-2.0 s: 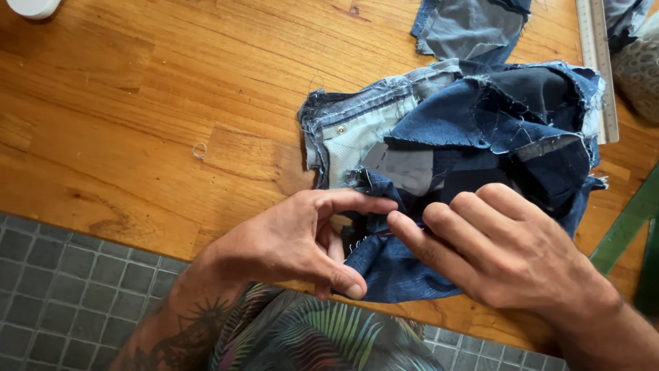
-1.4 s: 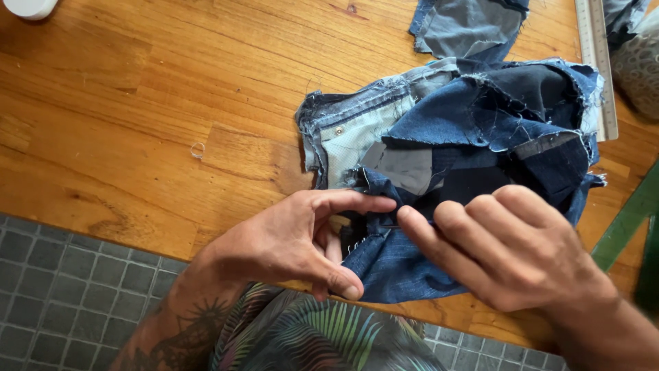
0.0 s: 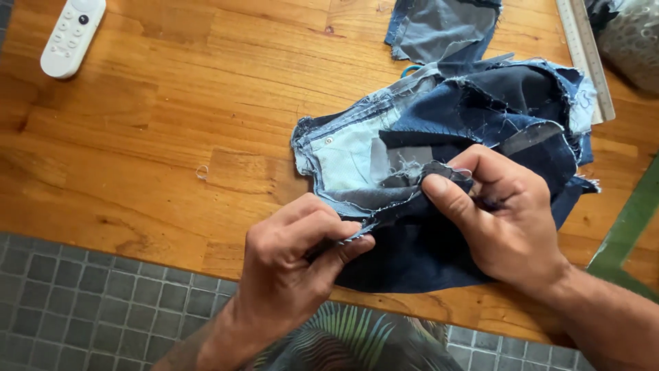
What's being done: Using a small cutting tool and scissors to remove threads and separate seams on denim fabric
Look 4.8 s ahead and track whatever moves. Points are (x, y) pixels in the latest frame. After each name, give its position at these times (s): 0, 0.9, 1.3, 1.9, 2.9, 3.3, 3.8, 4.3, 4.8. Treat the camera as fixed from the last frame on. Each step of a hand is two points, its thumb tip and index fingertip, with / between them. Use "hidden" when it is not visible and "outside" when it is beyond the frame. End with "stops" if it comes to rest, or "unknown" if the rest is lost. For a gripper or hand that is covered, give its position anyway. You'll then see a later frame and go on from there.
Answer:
patchwork denim garment: (448, 165) (459, 151) (439, 148) (437, 177) (450, 175) (454, 164) (453, 163) (457, 161) (449, 165)
small blue-handled thread snips: hidden (426, 177) (492, 216) (508, 292) (422, 226) (397, 215) (382, 202) (398, 198) (412, 195)
left hand: (371, 239)/(356, 236) (355, 234)/(345, 237) (341, 226)/(327, 223) (355, 234)/(368, 223) (367, 219)/(358, 218) (362, 218)/(353, 211) (362, 215)/(354, 207) (361, 228)/(348, 223) (353, 214)/(352, 215)
right hand: (431, 183)/(445, 194) (410, 165)/(418, 173) (469, 171)/(467, 182) (455, 253)/(470, 222) (388, 224)/(388, 227) (397, 233)/(395, 199) (387, 219)/(365, 187) (387, 199)/(377, 178) (375, 209)/(375, 213)

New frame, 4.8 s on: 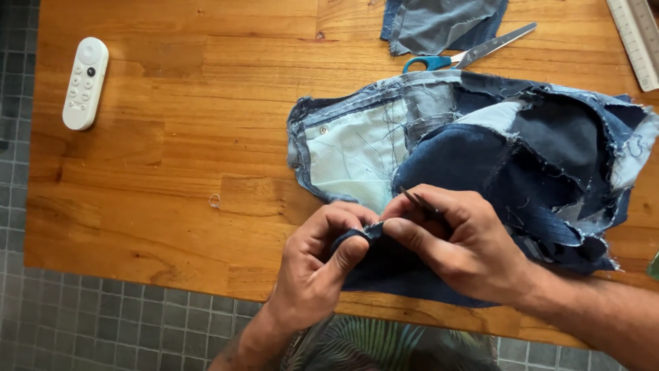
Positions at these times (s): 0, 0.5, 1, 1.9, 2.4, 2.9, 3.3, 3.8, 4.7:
small blue-handled thread snips: (426, 208) (422, 215) (406, 238) (407, 236) (407, 234) (418, 235) (418, 197) (421, 197) (406, 236)
left hand: (359, 241)/(361, 239) (350, 235)/(351, 228) (363, 237)/(359, 236) (369, 238)/(362, 239) (371, 239)/(365, 238) (369, 239)/(365, 233) (369, 233)/(364, 234) (364, 233)/(363, 233) (370, 232)/(368, 234)
right hand: (387, 227)/(388, 229) (403, 243)/(392, 201) (407, 251)/(404, 215) (407, 245)/(407, 221) (409, 245)/(408, 221) (387, 254)/(377, 229) (391, 226)/(402, 234) (390, 222)/(405, 231) (412, 255)/(411, 229)

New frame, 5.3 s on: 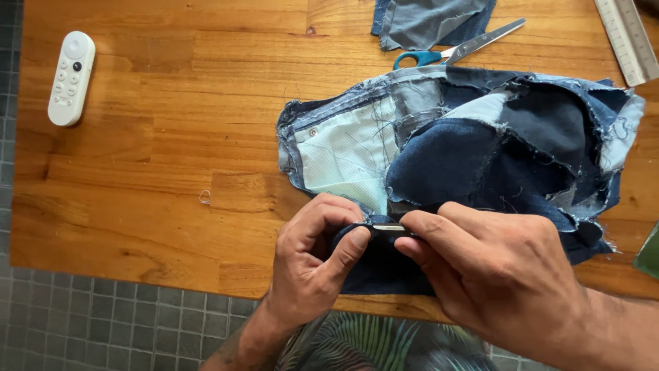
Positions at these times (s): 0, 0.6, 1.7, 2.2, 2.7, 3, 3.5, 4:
patchwork denim garment: (455, 173) (458, 175) (461, 175) (458, 177) (453, 175) (452, 176) (449, 177) (443, 185)
small blue-handled thread snips: (397, 229) (403, 227) (411, 195) (420, 210) (431, 314) (429, 337) (447, 355) (426, 364)
left hand: (364, 230)/(361, 228) (360, 229)/(359, 230) (364, 231)/(361, 240) (373, 250)/(377, 241) (351, 276)/(370, 255) (358, 272)/(360, 276) (349, 280)/(352, 277) (361, 289)/(364, 275)
right hand: (407, 246)/(406, 229) (413, 248)/(410, 223) (389, 212)/(409, 231) (390, 243)/(393, 247) (414, 292)/(393, 287) (417, 312)/(392, 279) (422, 322)/(399, 287) (400, 313)/(381, 278)

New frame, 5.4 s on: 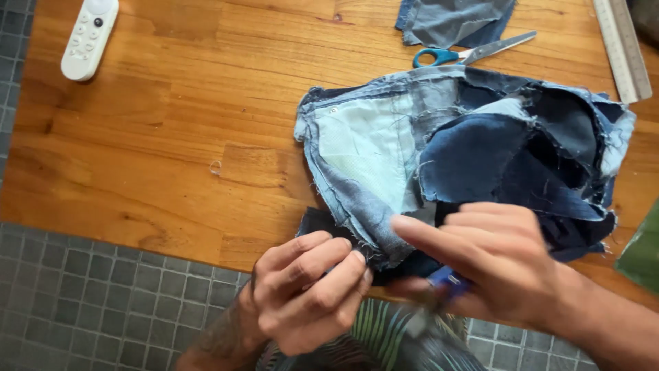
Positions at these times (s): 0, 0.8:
small blue-handled thread snips: (437, 295) (475, 210)
left hand: (370, 281)/(365, 276) (383, 243)/(375, 242)
right hand: (412, 290)/(400, 221) (428, 209)/(433, 228)

